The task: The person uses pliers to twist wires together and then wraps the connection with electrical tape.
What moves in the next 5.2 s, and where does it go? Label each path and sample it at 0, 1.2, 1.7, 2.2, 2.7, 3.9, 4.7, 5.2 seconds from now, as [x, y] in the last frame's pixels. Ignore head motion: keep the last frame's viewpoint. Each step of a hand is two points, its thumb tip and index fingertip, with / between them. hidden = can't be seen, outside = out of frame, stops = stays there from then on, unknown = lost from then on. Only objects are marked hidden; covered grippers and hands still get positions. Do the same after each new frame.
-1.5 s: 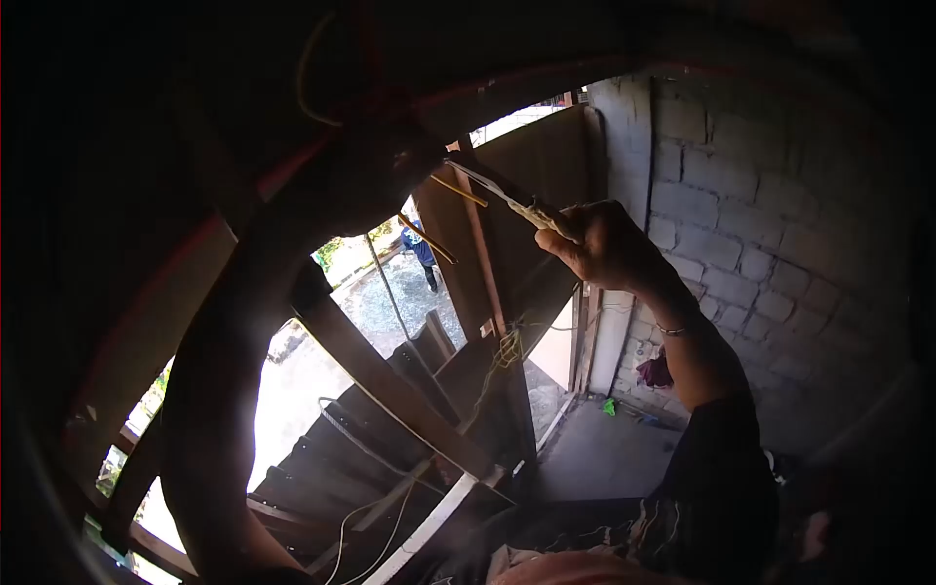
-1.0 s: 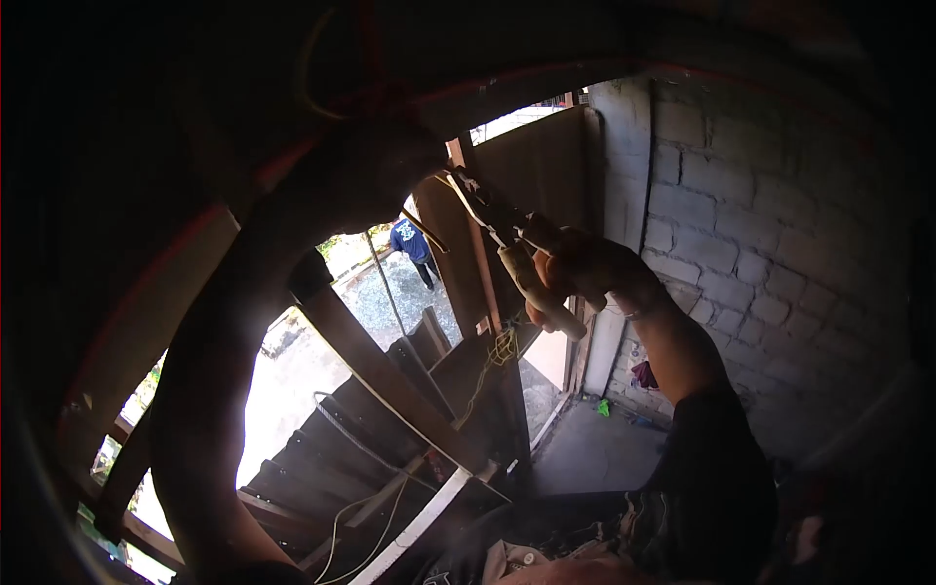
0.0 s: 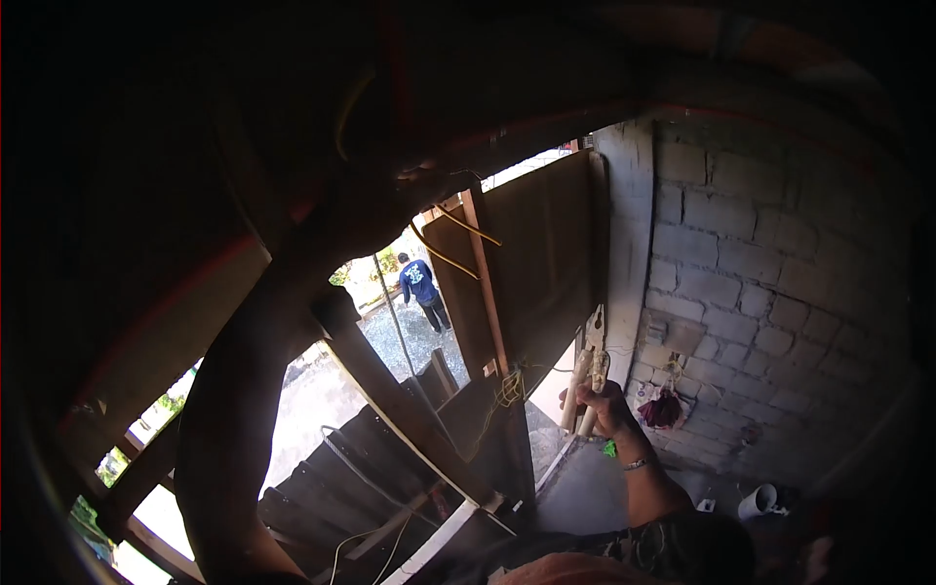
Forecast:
pliers with cream handles: [591, 373] [534, 167] [535, 171] [534, 176] [534, 181] [528, 266] [535, 403] [573, 296]
bunch of yellow electrical wires: [431, 212] [426, 209] [429, 212] [428, 214] [428, 211] [436, 234] [427, 212] [429, 213]
left hand: [438, 171]/[439, 180] [445, 156]/[446, 162] [457, 180]/[450, 173] [442, 188]/[443, 186] [453, 156]/[444, 182] [431, 214]/[453, 199] [431, 161]/[438, 165] [444, 171]/[443, 175]
right hand: [581, 388]/[577, 390] [588, 184]/[577, 144] [599, 186]/[586, 152] [591, 192]/[590, 174] [574, 207]/[573, 184] [560, 293]/[565, 312] [567, 434]/[541, 444] [574, 348]/[563, 329]

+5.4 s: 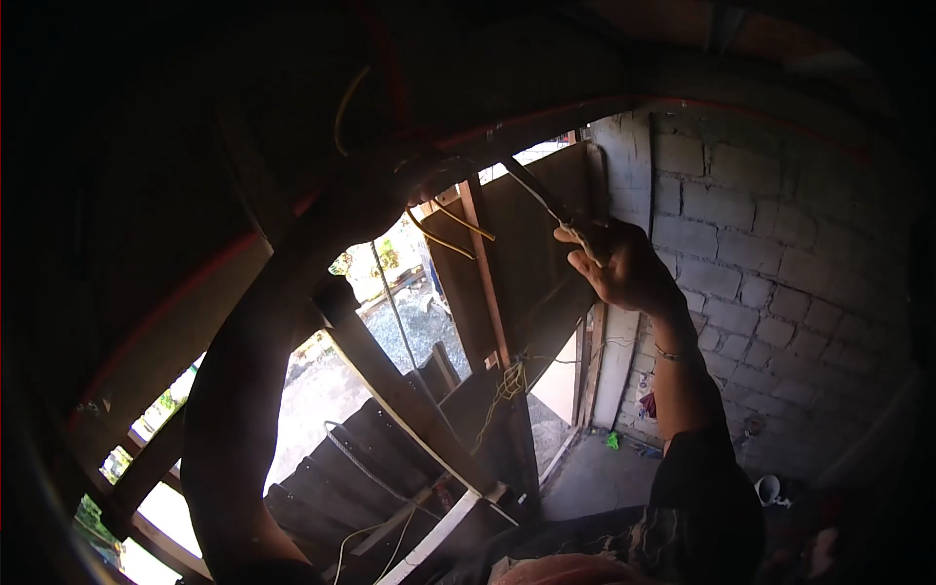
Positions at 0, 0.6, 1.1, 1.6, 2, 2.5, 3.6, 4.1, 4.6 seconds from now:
pliers with cream handles: [563, 216] [534, 171] [532, 177] [531, 175] [530, 189] [518, 282] [469, 516] [525, 474] [530, 492]
bunch of yellow electrical wires: [426, 205] [428, 205] [426, 206] [426, 206] [427, 208] [437, 234] [425, 203] [417, 194] [424, 202]
left hand: [437, 160]/[438, 164] [440, 170]/[444, 168] [443, 168]/[448, 168] [444, 165]/[449, 171] [443, 187]/[437, 178] [424, 224]/[435, 210] [439, 142]/[436, 149] [392, 147]/[382, 128] [435, 172]/[425, 160]
right hand: [571, 255]/[563, 227] [578, 194]/[570, 162] [578, 201]/[564, 177] [569, 192]/[554, 175] [555, 209]/[555, 197] [561, 300]/[546, 329] [515, 513]/[493, 530] [524, 486]/[525, 490] [568, 519]/[553, 523]

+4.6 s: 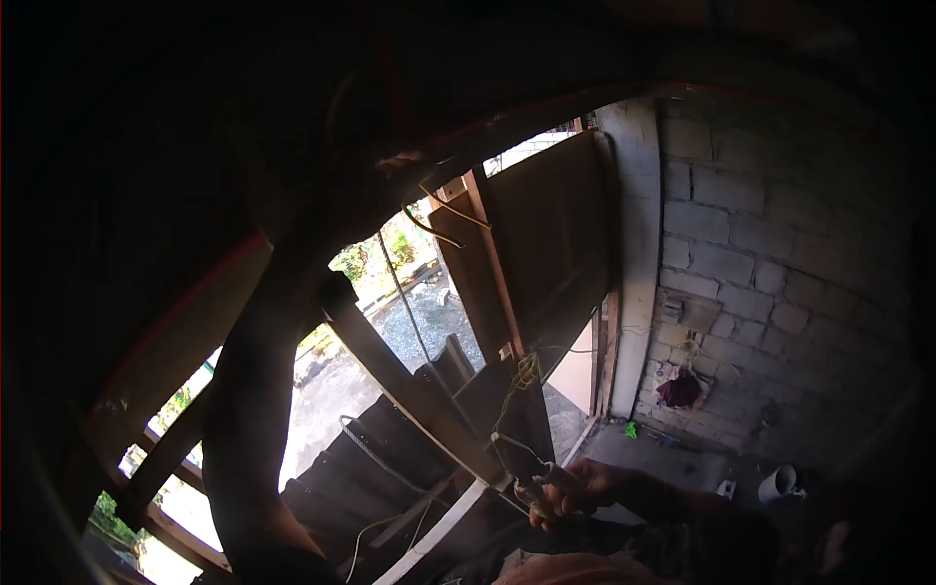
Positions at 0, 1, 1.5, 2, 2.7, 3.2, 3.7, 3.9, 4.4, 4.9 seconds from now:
pliers with cream handles: [532, 480] [485, 234] [478, 224] [476, 217] [477, 210] [477, 217] [474, 219] [475, 226] [530, 210] [568, 279]
left hand: [426, 166]/[418, 154] [435, 159]/[428, 159] [439, 160]/[433, 144] [444, 174]/[436, 165] [523, 260]/[490, 259] [515, 265]/[502, 249] [512, 265]/[494, 248] [508, 267]/[489, 254] [516, 265]/[485, 230] [451, 189]/[433, 152]
right hand: [569, 507]/[555, 512] [484, 280]/[476, 254] [471, 273]/[463, 241] [468, 261]/[473, 245] [471, 278]/[466, 269] [467, 279]/[466, 255] [457, 280]/[455, 265] [462, 274]/[466, 270] [544, 233]/[506, 263] [577, 316]/[581, 285]

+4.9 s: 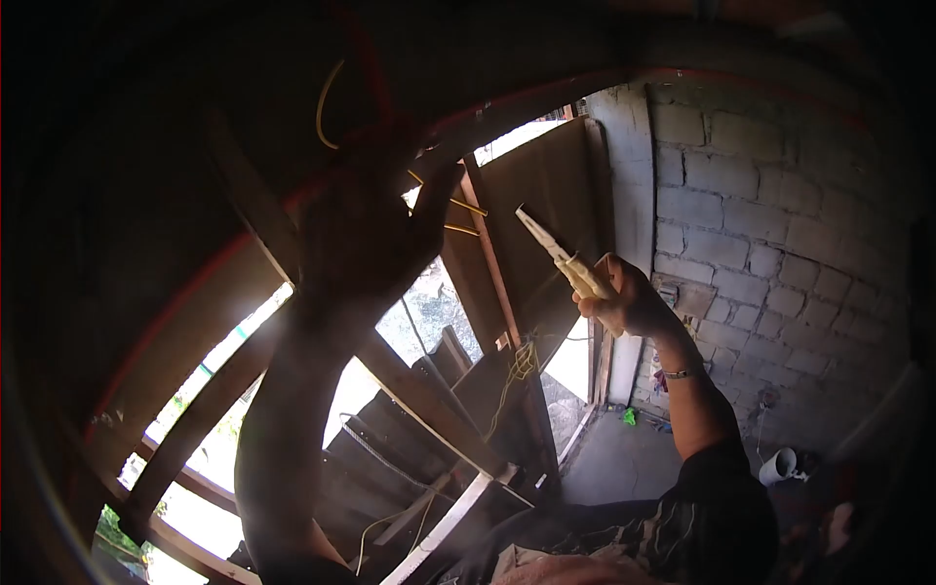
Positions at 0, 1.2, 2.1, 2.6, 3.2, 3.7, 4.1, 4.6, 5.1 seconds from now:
pliers with cream handles: [569, 266] [509, 125] [516, 129] [514, 135] [510, 247] [529, 374] [484, 394] hidden hidden
bunch of yellow electrical wires: [418, 184] [404, 175] [408, 178] [407, 186] [421, 207] [414, 179] stops
left hand: [452, 173]/[432, 136] [417, 129]/[417, 143] [424, 139]/[414, 149] [423, 142]/[412, 157] [393, 202]/[414, 179] [424, 155]/[414, 143] [453, 382]/[459, 331] [467, 491]/[467, 425] [410, 481]/[388, 448]
right hand: [580, 303]/[582, 272] [573, 141]/[542, 108] [575, 142]/[547, 115] [570, 139]/[552, 125] [565, 247]/[563, 288] [542, 399]/[526, 414] [497, 453]/[493, 450] [492, 450]/[485, 433] [500, 442]/[505, 440]

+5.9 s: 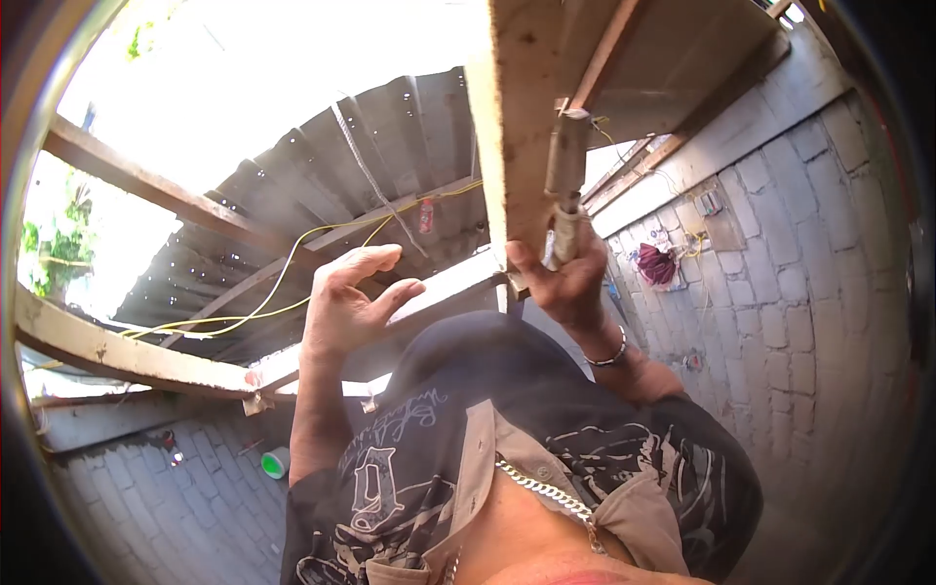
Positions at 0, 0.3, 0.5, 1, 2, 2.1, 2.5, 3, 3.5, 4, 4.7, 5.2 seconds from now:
pliers with cream handles: [566, 197] [552, 197] [550, 196] [550, 198] [554, 219] [554, 223] [599, 249] [598, 344] [571, 380] [560, 394] [528, 360] hidden
left hand: [422, 293]/[397, 254] [424, 292]/[402, 269] [421, 293]/[402, 286] [420, 303]/[407, 288] [531, 346]/[521, 364] [525, 358]/[514, 367] [490, 368]/[496, 365] [495, 374]/[490, 372] [499, 383]/[496, 379] [502, 386]/[498, 382] [503, 383]/[497, 377] [540, 371]/[546, 366]
right hand: [511, 245]/[545, 189] [508, 242]/[537, 190] [504, 242]/[537, 185] [507, 240]/[537, 193] [500, 244]/[523, 208] [499, 244]/[526, 207] [592, 261]/[577, 231] [621, 347]/[605, 320] [591, 363]/[576, 361] [575, 395]/[553, 391] [532, 373]/[532, 369] [534, 376]/[538, 374]

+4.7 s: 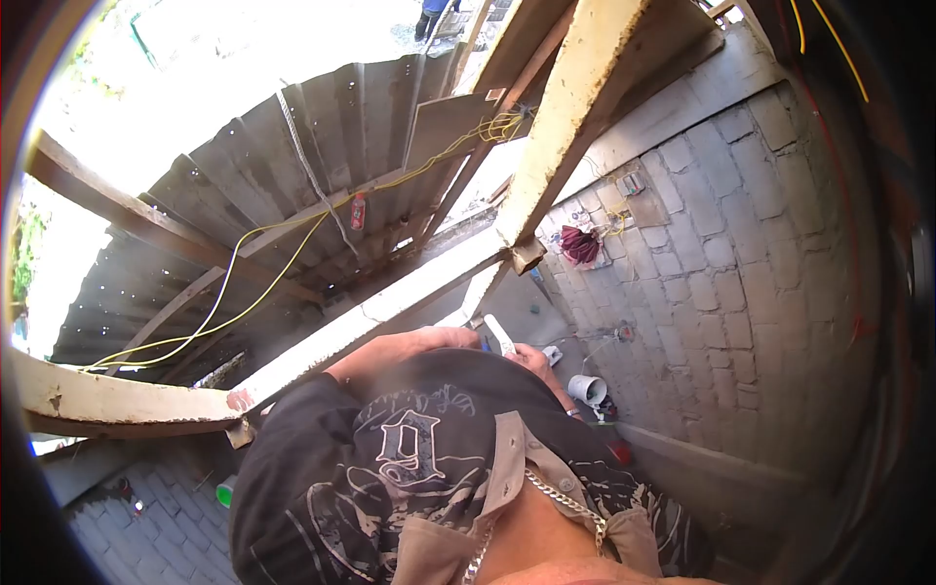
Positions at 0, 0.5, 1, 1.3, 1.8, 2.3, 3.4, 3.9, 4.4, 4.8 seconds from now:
left hand: [480, 366]/[470, 362] [556, 336]/[546, 336] [483, 297]/[453, 245] [484, 289]/[464, 248] [484, 290]/[459, 254] [487, 296]/[466, 256] [488, 298]/[459, 264] [481, 293]/[456, 260] [482, 295]/[459, 256] [488, 296]/[465, 259]
right hand: [509, 351]/[506, 349] [499, 357]/[500, 356] [490, 360]/[486, 365] [500, 358]/[495, 369] [497, 364]/[492, 371] [508, 373]/[496, 377] [494, 356]/[487, 352] [489, 352]/[484, 353] [505, 377]/[511, 380] [508, 384]/[514, 382]

